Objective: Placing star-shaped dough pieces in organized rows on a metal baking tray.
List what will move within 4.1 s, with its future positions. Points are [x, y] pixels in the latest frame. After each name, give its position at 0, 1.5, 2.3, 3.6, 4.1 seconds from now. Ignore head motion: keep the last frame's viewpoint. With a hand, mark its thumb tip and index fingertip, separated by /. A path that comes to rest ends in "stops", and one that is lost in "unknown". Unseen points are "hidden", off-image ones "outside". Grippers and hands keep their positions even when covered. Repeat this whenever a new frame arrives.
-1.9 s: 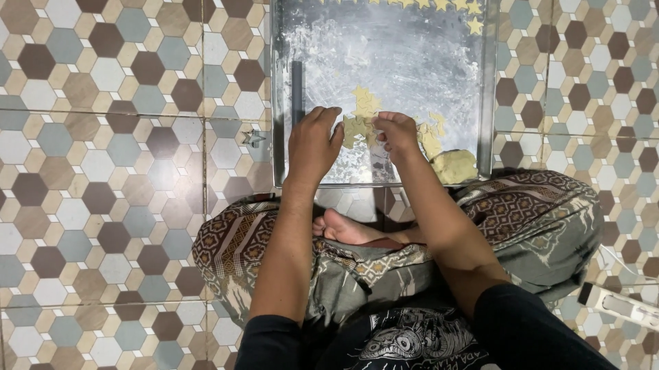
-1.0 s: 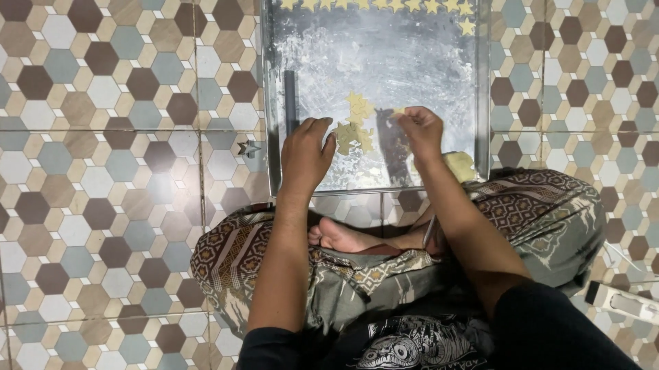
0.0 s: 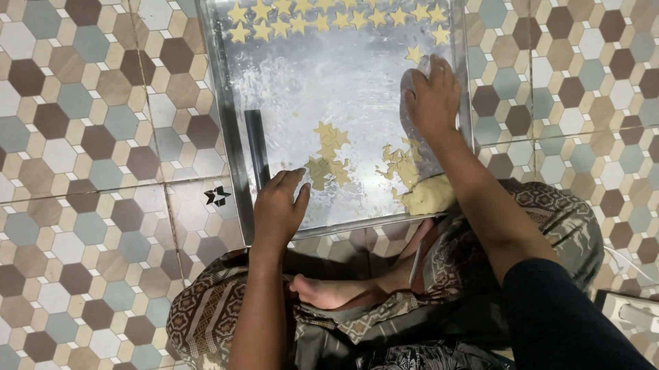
left hand: [305, 188]/[301, 172] [308, 187]/[304, 172] [308, 188]/[304, 174] [297, 190]/[297, 176] [282, 196]/[280, 180]
right hand: [408, 92]/[415, 72] [422, 69]/[436, 54] [430, 71]/[441, 55] [400, 127]/[403, 130] [352, 166]/[352, 153]

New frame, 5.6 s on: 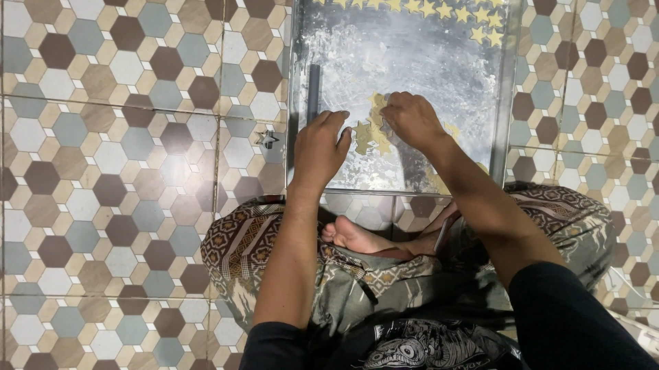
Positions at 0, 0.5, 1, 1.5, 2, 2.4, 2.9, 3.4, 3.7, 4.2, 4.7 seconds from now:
thin wooden toothpick: hidden [383, 117] [400, 116] [394, 118] [388, 121] [384, 123] [380, 120] [376, 117] [378, 125] [372, 117] [426, 133]
right hand: [385, 111]/[387, 115] [386, 107]/[387, 106] [405, 115]/[396, 111] [381, 126]/[383, 126] [381, 124]/[381, 125] [391, 126]/[391, 127] [376, 119]/[379, 119] [376, 121]/[376, 112] [383, 132]/[378, 126] [376, 122]/[375, 120] [427, 129]/[426, 137]

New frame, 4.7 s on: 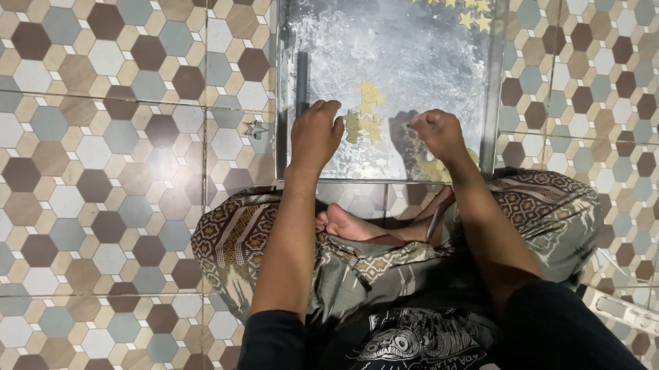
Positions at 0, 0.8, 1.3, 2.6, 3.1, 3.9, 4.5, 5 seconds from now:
star-shaped dough piece: [373, 133] [373, 133] [373, 133] [373, 133] [373, 133] [383, 123] [379, 134] [360, 141]
thin wooden toothpick: [414, 123] [383, 122] [386, 121] [378, 127] [376, 123] hidden hidden hidden
left hand: [337, 122]/[339, 109] [337, 121]/[338, 110] [337, 123]/[338, 110] [336, 121]/[336, 108] [334, 122]/[336, 109] [368, 130]/[359, 100] [375, 140]/[375, 134] [372, 150]/[371, 146]
right hand: [415, 120]/[414, 127] [386, 127]/[381, 118] [382, 127]/[385, 127] [380, 133]/[379, 126] [374, 129]/[377, 129] [394, 120]/[397, 121] [387, 131]/[397, 121] [396, 125]/[405, 116]

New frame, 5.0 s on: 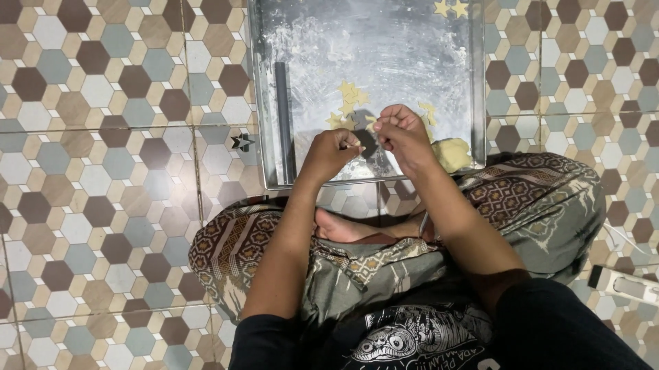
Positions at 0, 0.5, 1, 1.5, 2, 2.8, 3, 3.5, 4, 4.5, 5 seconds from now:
star-shaped dough piece: [345, 145] [373, 96] [399, 50] [424, 8] [428, 9] [429, 8] [422, 11] stops
thin wooden toothpick: hidden hidden hidden [435, 105] [431, 101] hidden hidden hidden hidden hidden [382, 147]
left hand: [357, 152]/[357, 148] [345, 136]/[345, 132] [356, 99]/[355, 97] [413, 15]/[397, 9] [423, 17]/[419, 5] [432, 12]/outside [429, 19]/[422, 7] [389, 165]/[384, 149] [326, 156]/[325, 146] [325, 153]/[325, 143] [332, 149]/[335, 149]
right hand: [377, 125]/[386, 115] [438, 120]/[438, 117] [438, 119]/[434, 117] [431, 107]/[429, 107] [428, 102]/[424, 100] [419, 113]/[416, 109] [422, 113]/[426, 113] [420, 149]/[423, 156] [422, 137]/[417, 135] [394, 148]/[393, 144] [381, 152]/[378, 148]

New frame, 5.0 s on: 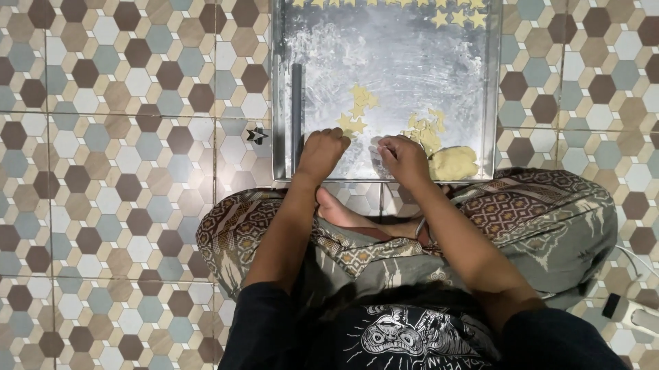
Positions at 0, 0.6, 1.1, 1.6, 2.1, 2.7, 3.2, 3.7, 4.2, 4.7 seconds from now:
thin wooden toothpick: [383, 147] [382, 147] [384, 145] hidden hidden hidden hidden [357, 99] [357, 97] hidden
left hand: [337, 145]/[340, 145] [338, 144]/[338, 150] [341, 141]/[340, 145] [345, 142]/[345, 140] [352, 149]/[357, 145] [308, 134]/[312, 126] stops
right hand: [381, 151]/[380, 148] [383, 150]/[380, 146] [383, 150]/[380, 146] [382, 147]/[379, 150] [400, 142]/[398, 143] [373, 107]/[370, 98] [360, 100]/[362, 102] [361, 91]/[363, 94] [362, 89]/[358, 90] [359, 93]/[352, 86]

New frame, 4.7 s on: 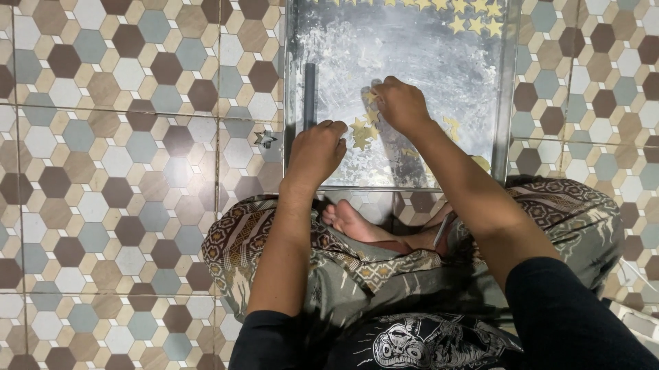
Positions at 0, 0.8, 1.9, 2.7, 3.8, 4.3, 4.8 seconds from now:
star-shaped dough piece: [373, 133] [373, 133] [373, 133] [373, 133] [373, 131] [372, 128] [412, 119]
small dough scrap: [372, 96] [405, 79] [468, 122] hidden hidden hidden hidden
left hand: [338, 143]/[343, 133] [340, 143]/[342, 132] [351, 142]/[351, 133] [347, 135]/[346, 133] [350, 136]/[348, 130] stops
right hand: [383, 100]/[375, 92] [406, 81]/[409, 82] [481, 139]/[475, 131] [391, 140]/[386, 125] [376, 139]/[380, 136] [376, 134]/[379, 131] [424, 118]/[428, 112]

